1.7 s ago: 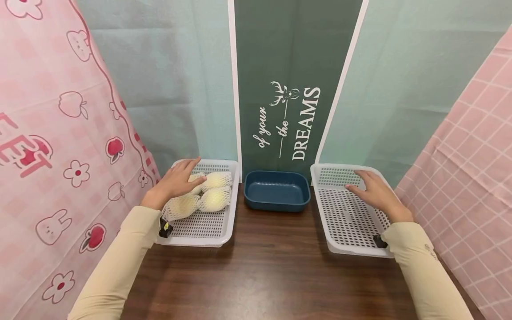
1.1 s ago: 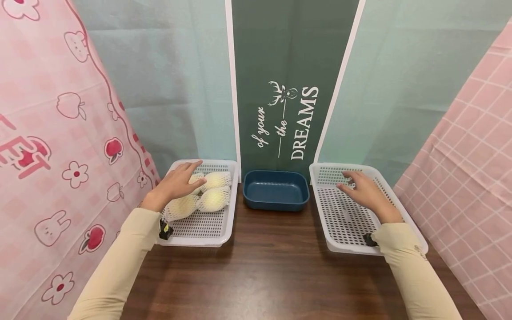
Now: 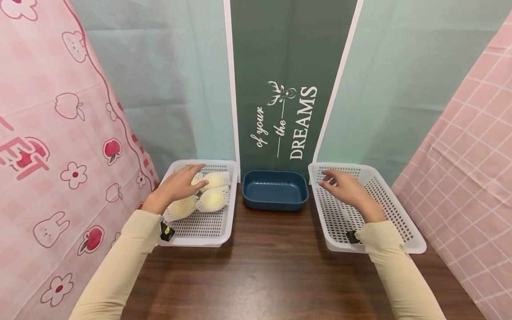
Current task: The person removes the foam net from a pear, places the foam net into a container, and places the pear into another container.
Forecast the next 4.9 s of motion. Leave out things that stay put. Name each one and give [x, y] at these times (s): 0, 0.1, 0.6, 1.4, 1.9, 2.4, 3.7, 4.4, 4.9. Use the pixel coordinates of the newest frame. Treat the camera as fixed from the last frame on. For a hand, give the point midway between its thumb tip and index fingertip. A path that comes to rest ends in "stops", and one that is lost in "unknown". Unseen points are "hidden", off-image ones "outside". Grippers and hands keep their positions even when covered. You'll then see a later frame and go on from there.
left hand: [208, 174] [209, 174] [212, 175] [215, 177] [217, 180] [220, 180] [225, 185] [227, 189] [228, 195]
right hand: [327, 179] [325, 179] [312, 181] [296, 184] [283, 188] [264, 195] [236, 202] stops

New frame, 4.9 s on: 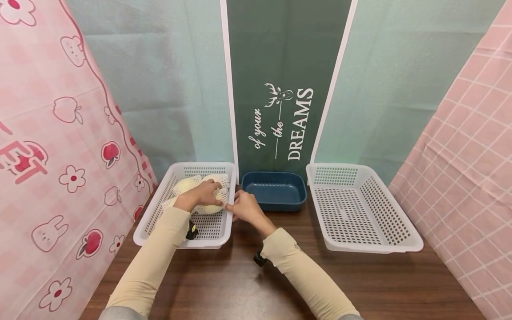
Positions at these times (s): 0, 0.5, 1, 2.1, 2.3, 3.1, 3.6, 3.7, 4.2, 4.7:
yellow pear: [211, 205] [212, 204] [214, 202] [215, 199] [215, 196] [216, 190] [217, 188] [218, 187] [222, 184] [226, 180]
white foam net: [211, 205] [213, 204] [215, 202] [216, 199] [216, 196] [217, 190] [218, 188] [219, 187] [223, 184] [227, 180]
left hand: [226, 197] [225, 200] [224, 202] [223, 197] [223, 196] [224, 189] [224, 186] [224, 185] [230, 181] [234, 179]
right hand: [232, 205] [232, 206] [232, 206] [232, 206] [232, 207] [232, 206] [232, 206] [232, 206] [235, 200] [238, 193]

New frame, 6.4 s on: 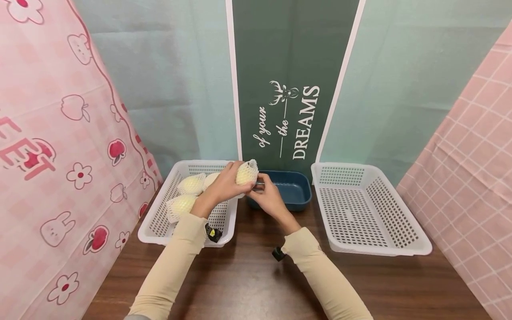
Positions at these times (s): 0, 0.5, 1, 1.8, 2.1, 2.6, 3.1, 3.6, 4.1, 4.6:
yellow pear: [245, 176] [249, 177] [255, 178] [264, 180] [267, 182] [271, 183] stops
white foam net: [246, 175] [250, 176] [256, 178] [264, 180] [267, 181] [271, 183] stops
left hand: [254, 173] [259, 175] [265, 176] [272, 178] [274, 179] [273, 182] [271, 180] [270, 183] [274, 183] [278, 185]
right hand: [254, 183] [259, 184] [266, 186] [277, 187] [279, 187] [284, 189] stops

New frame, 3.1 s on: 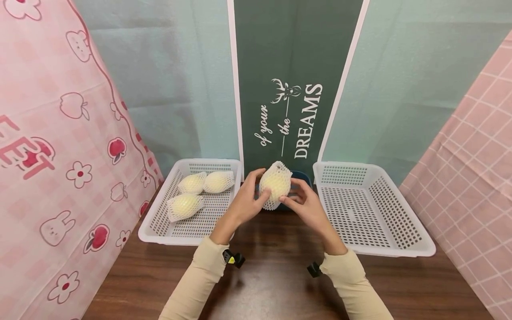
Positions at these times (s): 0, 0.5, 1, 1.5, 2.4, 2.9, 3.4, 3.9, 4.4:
left hand: [273, 180] [272, 183] [275, 182] [280, 185] [279, 184] [277, 184] [280, 186] stops
right hand: [289, 190] [289, 190] [289, 191] [288, 191] [289, 192] [305, 182] [306, 182] [303, 187] [302, 188]

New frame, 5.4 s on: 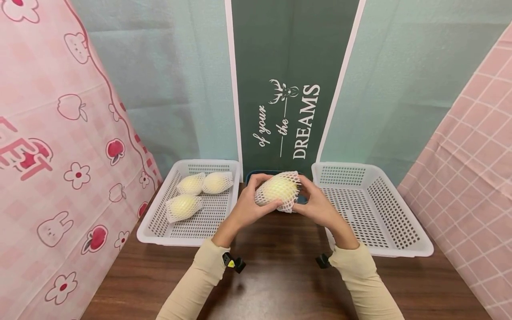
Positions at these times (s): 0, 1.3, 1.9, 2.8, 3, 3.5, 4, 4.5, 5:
yellow pear: [279, 189] [287, 184] [290, 182] [297, 177] [301, 176] [306, 174] [311, 173] [314, 173] [319, 172]
white foam net: [279, 190] [284, 185] [285, 183] [284, 181] [282, 181] stops
left hand: [280, 191] [276, 186] [275, 184] [273, 180] [272, 180] [271, 179] stops
right hand: [293, 191] [302, 185] [303, 183] [306, 178] [308, 176] [312, 175] [317, 172] [323, 173] [328, 170]

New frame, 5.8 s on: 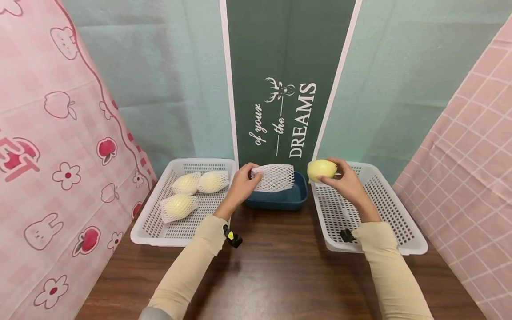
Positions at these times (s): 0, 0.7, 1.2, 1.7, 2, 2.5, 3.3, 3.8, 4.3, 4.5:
yellow pear: [322, 170] [326, 170] [327, 171] [326, 171] [327, 171] [328, 172] [328, 176] [326, 180] stops
white foam net: [274, 178] [279, 177] [283, 176] [285, 175] [284, 176] [286, 180] [285, 186] [285, 188] stops
left hand: [266, 172] [271, 169] [275, 168] [278, 168] [278, 169] [278, 173] [278, 180] [277, 183] stops
right hand: [331, 168] [334, 166] [336, 168] [335, 168] [336, 168] [337, 170] [335, 174] [333, 178] stops

